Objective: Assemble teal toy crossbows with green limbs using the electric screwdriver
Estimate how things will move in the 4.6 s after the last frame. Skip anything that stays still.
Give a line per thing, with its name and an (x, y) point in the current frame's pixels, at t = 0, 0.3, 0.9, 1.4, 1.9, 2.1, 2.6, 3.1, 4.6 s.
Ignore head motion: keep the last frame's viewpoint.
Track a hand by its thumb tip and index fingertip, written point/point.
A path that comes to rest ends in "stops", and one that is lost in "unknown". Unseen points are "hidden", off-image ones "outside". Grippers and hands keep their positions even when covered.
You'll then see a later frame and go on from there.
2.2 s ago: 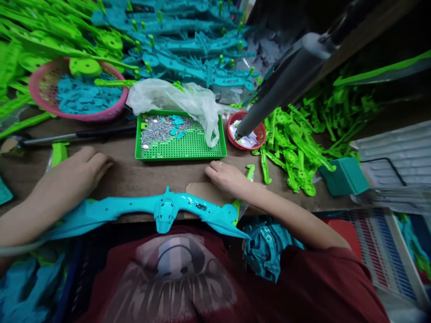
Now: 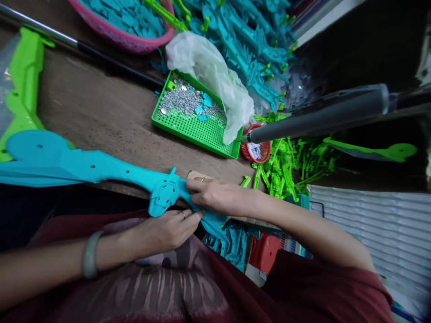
teal toy crossbow with green limbs: (164, 191) (166, 191) (166, 193) (167, 191) (164, 191) (164, 192) (167, 189) (175, 182) (174, 185)
gray electric screwdriver: (317, 115) (317, 115) (317, 115) (317, 115) (317, 115) (317, 115) (317, 115) (269, 33) (244, 179)
left hand: (191, 226)/(200, 219) (191, 225)/(198, 220) (200, 230)/(206, 235) (202, 226)/(205, 223) (202, 235)/(212, 228) (204, 234)/(211, 227) (167, 232)/(185, 223) (171, 204)/(187, 190) (166, 206)/(173, 208)
right hand: (196, 206)/(202, 207) (197, 202)/(198, 199) (220, 227)/(214, 218) (217, 239)/(205, 228) (205, 205)/(201, 203) (201, 206)/(204, 208) (243, 170)/(249, 164) (215, 73)/(215, 62) (163, 173)/(171, 174)

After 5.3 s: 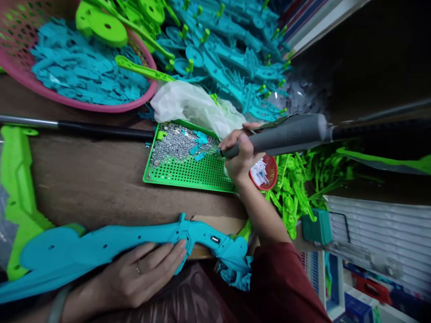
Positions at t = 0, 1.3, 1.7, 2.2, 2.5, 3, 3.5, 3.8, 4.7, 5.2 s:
teal toy crossbow with green limbs: (178, 237) (172, 240) (174, 242) (174, 242) (174, 242) (174, 242) (174, 242) (174, 242) (170, 233) (166, 234)
gray electric screwdriver: (277, 138) outside (302, 148) (357, 171) (357, 200) (343, 189) (323, 172) (304, 160) (282, 146) (265, 134)
white plastic bag: (195, 106) (195, 106) (195, 106) (201, 108) (205, 110) (206, 109) (212, 109) (207, 111) stops
green perforated screw tray: (191, 158) (191, 158) (191, 158) (196, 162) (200, 164) (191, 169) stops
left hand: (166, 274)/(185, 258) (159, 277)/(180, 259) (195, 165)/(201, 164) unknown
right hand: (243, 135)/(244, 126) outside (259, 152)/(274, 140) (290, 164)/(311, 150) (289, 187)/(313, 169) (288, 183)/(310, 168) (284, 170)/(302, 154) (274, 158)/(284, 146) (250, 156)/(251, 146) (231, 149)/(244, 141)

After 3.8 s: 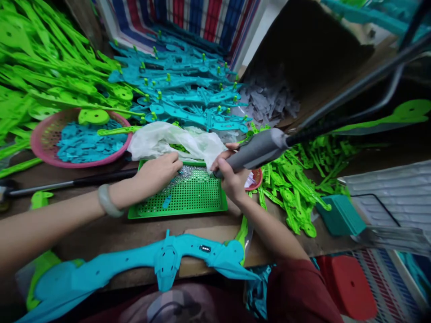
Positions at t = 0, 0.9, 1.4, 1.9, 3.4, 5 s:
gray electric screwdriver: (251, 153) (235, 148) (222, 143) (231, 147) (239, 201) (242, 160)
left hand: (175, 170)/(173, 174) (203, 248)/(200, 258) (203, 247)/(200, 253) (206, 265)/(207, 249) (206, 277)/(214, 258) (234, 283)/(236, 265)
right hand: (220, 160)/(229, 147) (207, 164)/(211, 156) (196, 163)/(205, 154) (202, 165)/(206, 151) (213, 204)/(222, 183) (214, 163)/(219, 153)

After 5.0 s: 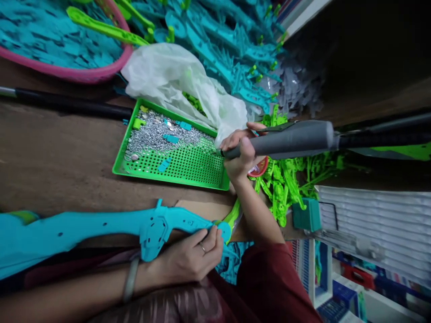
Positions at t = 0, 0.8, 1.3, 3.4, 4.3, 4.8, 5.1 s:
gray electric screwdriver: (281, 142) hidden hidden hidden (370, 228) (354, 221) (348, 218)
right hand: (247, 134)/(249, 124) (221, 280)/(231, 231) (217, 208)/(210, 197) (224, 261)/(207, 230) (299, 206)/(304, 187) unknown

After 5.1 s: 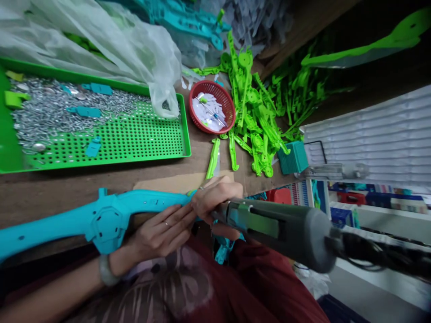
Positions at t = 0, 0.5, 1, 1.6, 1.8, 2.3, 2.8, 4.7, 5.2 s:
teal toy crossbow with green limbs: (107, 223) (96, 232) (84, 231) (62, 251) (47, 261) (67, 233) (97, 218) (99, 220) (101, 218)
gray electric screwdriver: (277, 122) (282, 129) hidden hidden hidden hidden (202, 52) hidden outside
left hand: (185, 230)/(195, 233) (177, 262)/(187, 262) (186, 229)/(190, 221) (182, 254)/(174, 250) (175, 260)/(171, 255) (180, 250)/(176, 241) (182, 235)/(184, 222) (186, 236)/(191, 232) (185, 232)/(191, 228)

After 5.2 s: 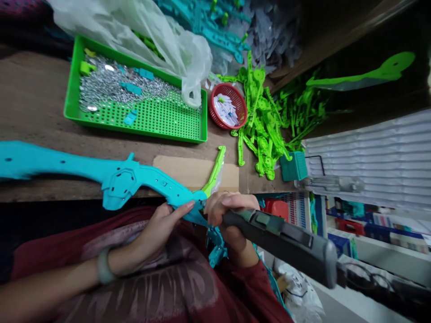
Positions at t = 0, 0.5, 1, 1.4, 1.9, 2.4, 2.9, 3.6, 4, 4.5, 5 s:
teal toy crossbow with green limbs: (121, 180) (121, 181) (117, 183) (120, 197) (147, 219) (172, 218) (140, 195) (156, 200) (144, 197) (156, 202) (104, 192)
gray electric screwdriver: (277, 240) (279, 233) (279, 119) (262, 41) stops
left hand: (196, 202)/(199, 204) (197, 201)/(202, 201) (193, 202)/(194, 199) (192, 215)/(185, 210) (190, 239)/(179, 232) (173, 234)/(171, 206) (183, 223)/(173, 207) (177, 236)/(171, 222) (176, 238)/(169, 221) (189, 240)/(180, 222) (193, 225)/(188, 215)
right hand: (228, 235)/(225, 207) (229, 222)/(229, 201) (245, 147)/(244, 129) (210, 219)/(211, 202) (220, 197)/(208, 185) (240, 192)/(229, 183) (245, 199)/(236, 194) (201, 241)/(221, 187) (188, 242)/(206, 187) (214, 214)/(200, 212) (209, 203)/(208, 205)

